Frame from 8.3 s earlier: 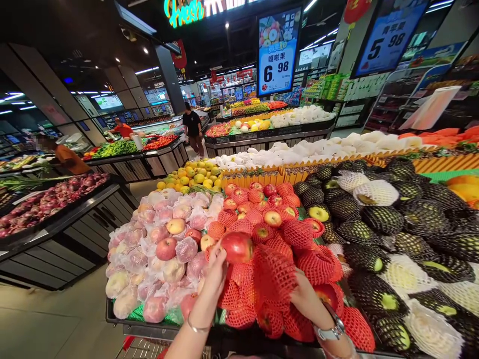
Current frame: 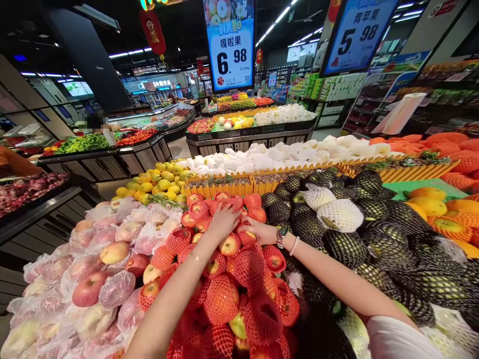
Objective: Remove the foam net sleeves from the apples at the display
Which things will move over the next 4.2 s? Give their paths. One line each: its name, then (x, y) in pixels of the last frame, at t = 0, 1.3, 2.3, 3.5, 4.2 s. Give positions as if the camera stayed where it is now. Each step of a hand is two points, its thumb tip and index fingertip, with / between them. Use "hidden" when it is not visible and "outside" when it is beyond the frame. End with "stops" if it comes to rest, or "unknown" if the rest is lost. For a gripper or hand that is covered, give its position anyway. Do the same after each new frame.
red apple: hidden hidden (223, 341) outside outside
red foam net sleeve: hidden hidden (188, 335) outside outside
left hand: (234, 224)/(239, 216) (223, 229)/(228, 218) (155, 354)/(138, 281) outside/(159, 333) outside/(109, 338)
right hand: (257, 243)/(239, 232) (249, 237)/(247, 226) outside/(224, 318) outside/(169, 349) outside/(176, 355)

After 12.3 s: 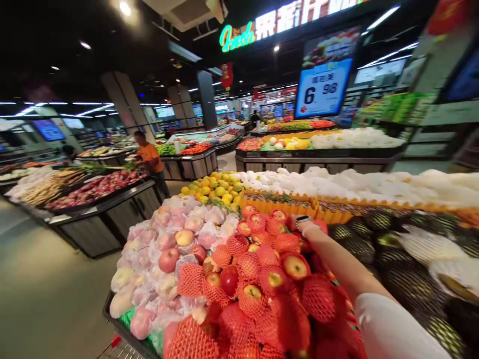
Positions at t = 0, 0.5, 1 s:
dark red apple: hidden (292, 209) (303, 312)

